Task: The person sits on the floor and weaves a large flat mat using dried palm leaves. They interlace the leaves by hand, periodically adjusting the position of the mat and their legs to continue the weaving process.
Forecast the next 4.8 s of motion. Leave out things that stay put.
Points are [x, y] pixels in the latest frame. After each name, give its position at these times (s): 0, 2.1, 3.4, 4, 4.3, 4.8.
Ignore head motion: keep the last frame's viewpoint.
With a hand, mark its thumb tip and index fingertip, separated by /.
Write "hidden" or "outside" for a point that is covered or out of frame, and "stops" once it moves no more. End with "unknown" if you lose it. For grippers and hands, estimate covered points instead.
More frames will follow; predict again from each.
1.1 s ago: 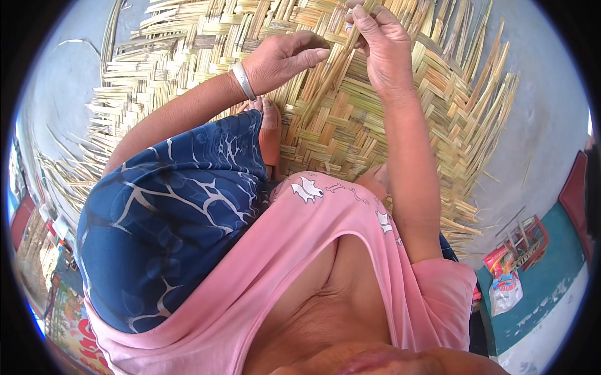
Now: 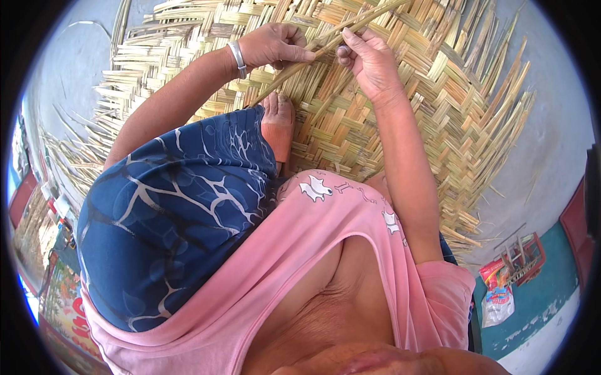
long thin yellowish palm leaf strip: [329, 45] outside [469, 16] [484, 19] [489, 25] [496, 24]
left hand: [316, 59]/[296, 54] outside outside outside outside outside
right hand: [347, 32]/[342, 30] [424, 31]/[427, 25] [460, 8]/[457, 1] [460, 3]/outside [466, 5]/outside [470, 14]/[466, 12]

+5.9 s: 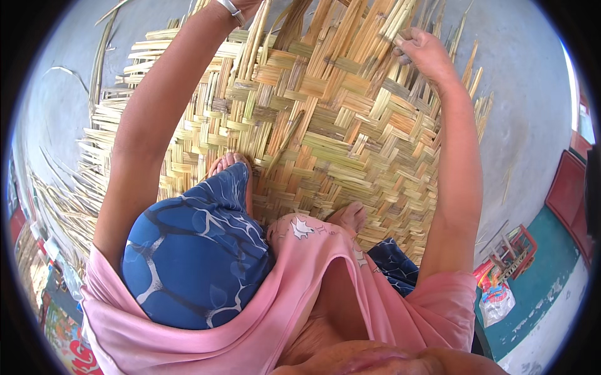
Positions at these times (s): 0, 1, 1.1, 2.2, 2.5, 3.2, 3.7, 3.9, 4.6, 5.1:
left hand: outside [283, 18]/[273, 15] [283, 18]/[272, 16] [274, 33]/[257, 33] [277, 34]/[260, 32] [248, 30]/[233, 30] [249, 9]/[250, 5] [261, 16]/[258, 14] [266, 10]/[266, 14] [264, 5]/[268, 11]
right hand: [398, 39]/[395, 39] [376, 56]/[387, 59] [379, 58]/[389, 55] [381, 68]/[388, 63] [378, 66]/[384, 63] [266, 32]/[264, 24] [267, 21]/[272, 23] [272, 20]/[275, 21] [279, 20]/[280, 20] [270, 24]/[280, 17]

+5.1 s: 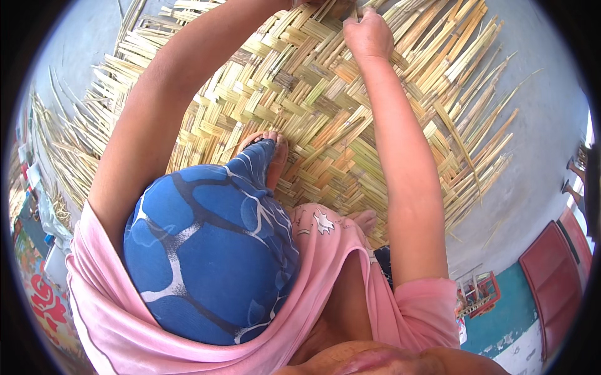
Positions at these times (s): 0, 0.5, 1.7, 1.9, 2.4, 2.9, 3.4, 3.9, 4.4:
left hand: outside/[354, 3] outside outside [315, 46]/[318, 18] [338, 71]/[348, 48] [337, 66]/[347, 42] [411, 79]/[422, 71] [442, 106]/[441, 94] [443, 91]/[434, 82]
right hand: [352, 17]/[361, 13] [354, 14]/[358, 15] [369, 28]/[369, 14] [381, 15]/[387, 1] [380, 10]/[383, 6] [445, 97]/[449, 85] [462, 148]/[461, 140] [463, 122]/[462, 111] [450, 96]/[451, 90]

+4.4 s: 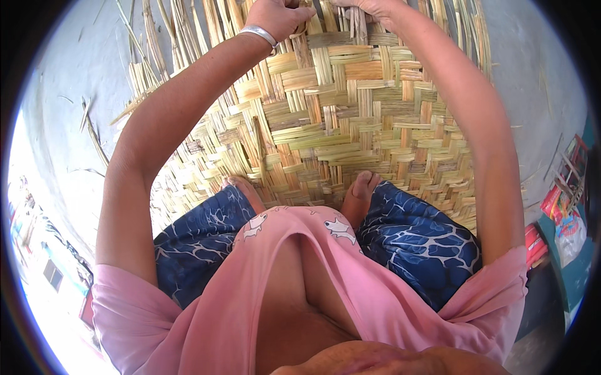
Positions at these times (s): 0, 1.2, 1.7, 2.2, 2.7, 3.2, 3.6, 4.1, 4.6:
long thin yellowish palm leaf strip: hidden [426, 21] [426, 5] [461, 37] [446, 44] [436, 36] stops
left hand: [312, 10]/[304, 13] [306, 36]/[306, 15] [306, 64]/[310, 31] [309, 69]/[312, 36] [313, 68]/[312, 35] [308, 69]/[307, 35] [305, 73]/[308, 39] unknown
right hand: [332, 3]/outside [366, 22]/[365, 15] [368, 12]/[366, 4] [388, 29]/[386, 24] [419, 46]/[417, 36] [425, 103]/[424, 93] [478, 124]/[483, 120] [481, 115]/[485, 113] [476, 113]/[483, 110]

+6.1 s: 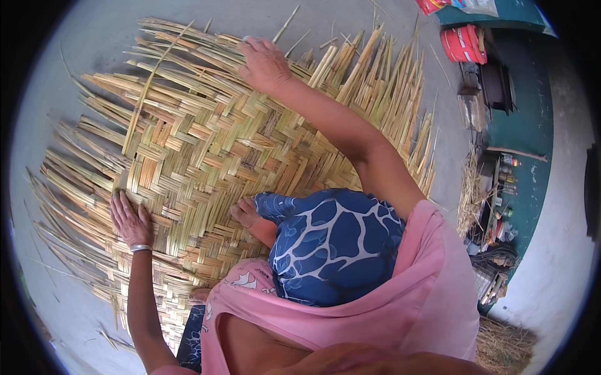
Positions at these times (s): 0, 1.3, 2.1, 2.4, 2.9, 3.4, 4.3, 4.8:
long pale green palm leaf strip: hidden hidden hidden hidden [381, 179] [391, 191] [405, 210] [401, 193]
left hand: [138, 204]/[118, 191] [210, 275]/[212, 262] [156, 264]/[155, 258] [178, 279]/[177, 274] [136, 247]/[136, 246] [119, 256]/[122, 252] [145, 210]/[144, 206] [137, 204]/[138, 201]
right hand: [238, 69]/[242, 49] [223, 105]/[224, 90] [256, 137]/[249, 121] [354, 195]/[359, 182] [373, 197]/[376, 196] [390, 189]/[384, 187] [389, 230]/[389, 231] [382, 227]/[382, 227]

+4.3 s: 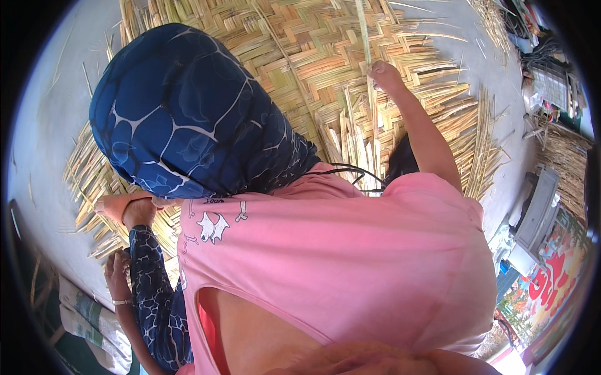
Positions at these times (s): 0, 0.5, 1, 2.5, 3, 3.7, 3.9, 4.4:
long pale green palm leaf strip: [363, 36] [328, 25] [324, 19] hidden hidden hidden hidden hidden
left hand: [116, 254]/[121, 250] [116, 253]/[121, 249] [135, 257]/[139, 253] [159, 264]/[162, 263] [160, 277]/[159, 279] [102, 184]/[99, 183] [77, 77]/[74, 71] unknown
right hand: [366, 71]/[371, 72] [346, 76]/[351, 75] [345, 75]/[352, 74] outside outside unknown

